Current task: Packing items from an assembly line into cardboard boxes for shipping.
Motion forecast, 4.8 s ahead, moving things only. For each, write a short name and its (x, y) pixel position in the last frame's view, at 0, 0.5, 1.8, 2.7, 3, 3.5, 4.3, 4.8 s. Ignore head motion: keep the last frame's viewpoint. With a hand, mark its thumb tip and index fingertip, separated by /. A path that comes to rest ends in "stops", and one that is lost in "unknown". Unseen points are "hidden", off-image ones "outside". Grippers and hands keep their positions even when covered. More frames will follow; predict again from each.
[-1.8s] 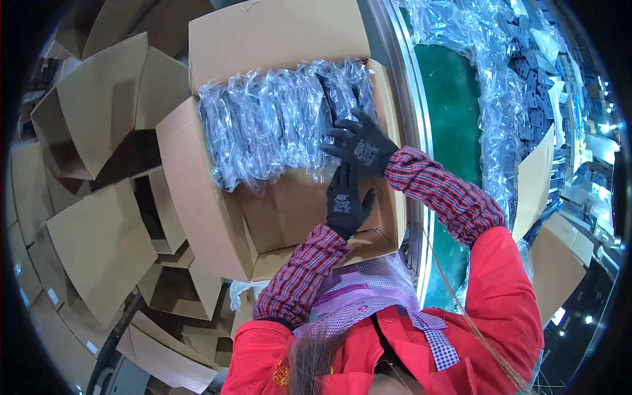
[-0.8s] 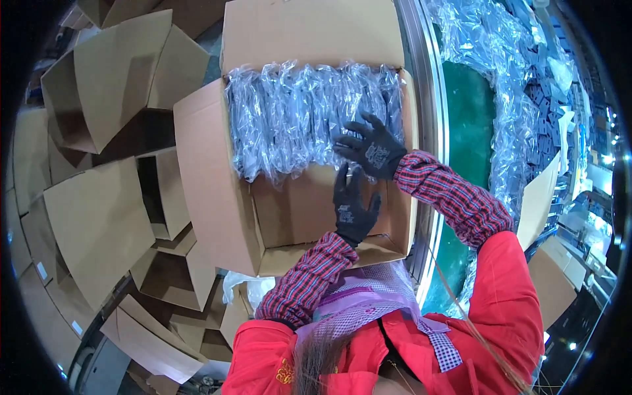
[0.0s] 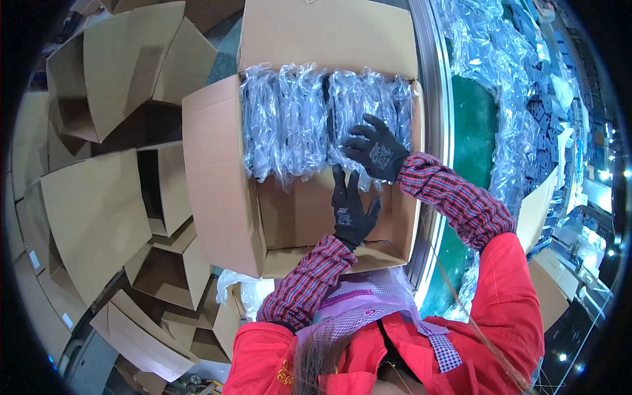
left hand: (375, 199)/(352, 170) (367, 195)/(342, 169) (364, 194)/(338, 166) (363, 196)/(337, 165) (359, 197)/(335, 166) (326, 173)/(300, 160) (318, 166)/(294, 159) (317, 165)/(291, 154)
right hand: (363, 159)/(346, 149) (347, 156)/(328, 147) (323, 161)/(306, 154) (317, 153)/(299, 145) (318, 152)/(303, 144) (338, 148)/(325, 136) (409, 169)/(403, 156) (414, 163)/(406, 148)

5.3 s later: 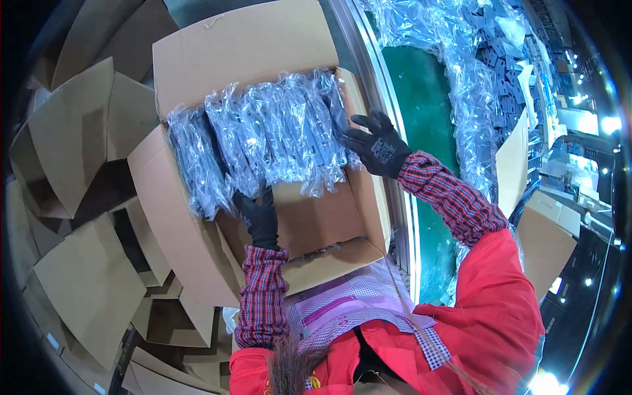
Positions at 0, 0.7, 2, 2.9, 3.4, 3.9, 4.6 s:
left hand: (266, 183)/(244, 180) (265, 183)/(243, 180) (269, 182)/(250, 181) (272, 186)/(257, 191) (274, 186)/(257, 185) (274, 190)/(257, 182) (289, 197)/(252, 183)
right hand: (361, 150)/(348, 141) (360, 146)/(344, 138) (336, 161)/(311, 155) (316, 165)/(294, 161) (304, 168)/(280, 165) (288, 173)/(266, 171) (263, 182)/(245, 179)

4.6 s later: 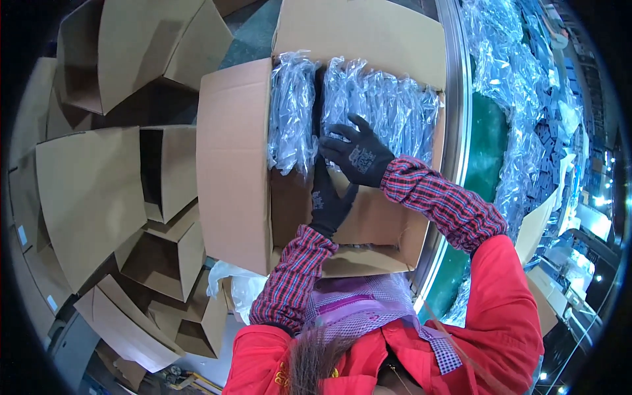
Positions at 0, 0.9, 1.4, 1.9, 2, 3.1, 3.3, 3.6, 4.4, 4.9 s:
left hand: (354, 185)/(323, 158) (354, 187)/(316, 165) (357, 192)/(321, 166) (324, 185)/(292, 171) (320, 183)/(283, 170) (329, 178)/(301, 156) (329, 180)/(304, 157) (332, 180)/(309, 156) stops
right hand: (339, 161)/(323, 150) (340, 154)/(328, 147) (320, 155)/(308, 147) (310, 160)/(301, 152) (315, 150)/(306, 142) (423, 173)/(411, 158) (418, 171)/(407, 156) (406, 166)/(395, 154) (384, 163)/(373, 156) (372, 164)/(355, 153)

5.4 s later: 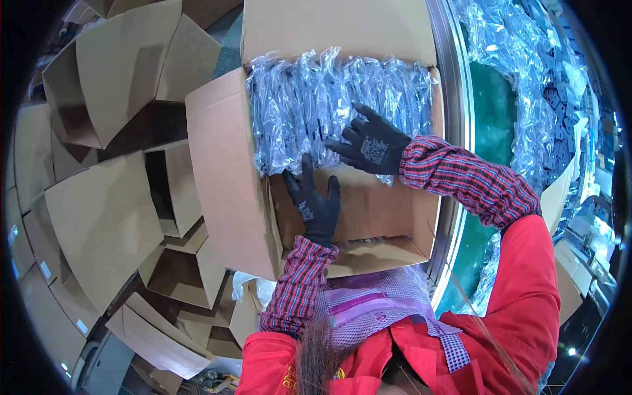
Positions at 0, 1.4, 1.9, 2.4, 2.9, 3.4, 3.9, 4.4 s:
row of plastic-wrapped gray panels: (340, 113) (335, 106) (335, 102) (337, 101) (362, 103) (411, 139) stops
right hand: (352, 153)/(334, 140) (301, 153)/(286, 146) (313, 147)/(299, 140) (295, 151)/(277, 140) (271, 148)/(264, 133) (445, 278)/(446, 273) (470, 305)/(467, 303) (464, 297)/(457, 296)

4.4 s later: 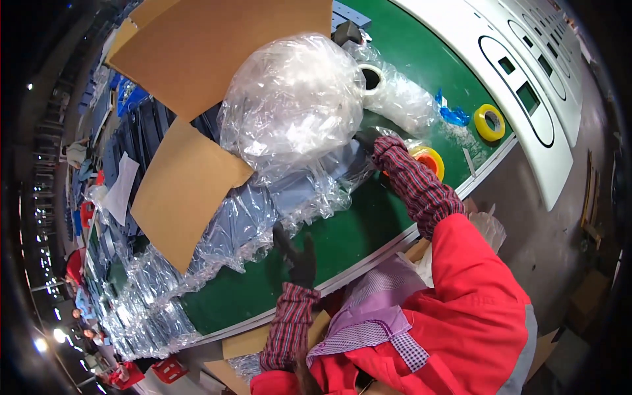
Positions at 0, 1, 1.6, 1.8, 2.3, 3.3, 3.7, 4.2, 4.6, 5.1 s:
orange tape dispenser: (427, 164) (425, 207) (395, 212) (394, 209) (397, 202) (403, 194) stops
plastic-wrapped gray panel: (346, 160) (320, 223) (291, 245) (290, 250) (263, 263) (278, 274) (277, 287) (287, 281) (297, 285) (290, 293)
plastic-wrapped gray panel: (301, 190) (301, 190) (301, 190) (301, 190) (301, 190) (297, 192) (285, 281) (287, 278) (295, 285) hidden
plastic-wrapped gray panel: hidden hidden hidden hidden hidden hidden (297, 192) (297, 192) (286, 221) (285, 294)
left hand: (308, 235)/(276, 225) (329, 231)/(324, 221) (305, 260)/(300, 257) (302, 262)/(294, 259) (252, 279)/(256, 273) (269, 270)/(263, 279) (266, 287)/(276, 276) (274, 288)/(283, 275) (276, 290)/(284, 279) (275, 307)/(282, 294)
right hand: (351, 137)/(359, 138) (346, 240)/(342, 227) (387, 231)/(380, 206) (386, 229)/(378, 205) (376, 211)/(372, 206) (309, 178)/(323, 159) (290, 275)/(289, 265) (288, 269)/(292, 263) (294, 228)/(297, 221) (299, 297)/(290, 296)

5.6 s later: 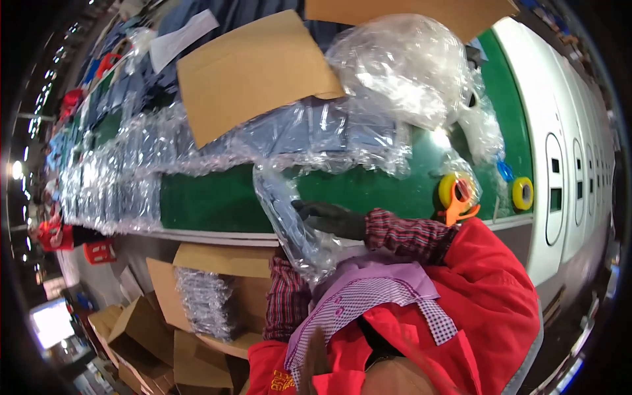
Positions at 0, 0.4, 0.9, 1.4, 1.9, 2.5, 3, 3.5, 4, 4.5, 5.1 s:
plastic-wrapped gray panel: (291, 227) (295, 199) (309, 205) (308, 204) (311, 202) (314, 206) (285, 222) (287, 226) (285, 219) (280, 221) (274, 223)
plastic-wrapped gray panel: (294, 222) (298, 199) (312, 204) (311, 203) (314, 201) (317, 204) hidden hidden hidden hidden hidden
plastic-wrapped gray panel: (328, 128) (328, 128) (328, 128) (338, 129) (342, 117) (375, 187) (299, 217) (285, 222) (295, 220) (284, 242) (276, 227)
left hand: (273, 215)/(285, 207) (285, 199)/(296, 194) (303, 193)/(286, 198) (302, 197)/(283, 199) (304, 197)/(294, 202) (295, 207)/(288, 203) (288, 228)/(285, 218) (296, 231)/(296, 224) (301, 225)/(300, 223) (292, 231)/(295, 228) (290, 230)/(290, 223)
right hand: (307, 231)/(298, 214) (309, 225)/(305, 200) (375, 128)/(386, 132) (355, 92)/(358, 95) (346, 82)/(348, 86) (367, 160)/(356, 161) (313, 180)/(307, 174) (318, 232)/(314, 189) (323, 200)/(324, 181) (306, 213)/(289, 222) (312, 200)/(306, 185)

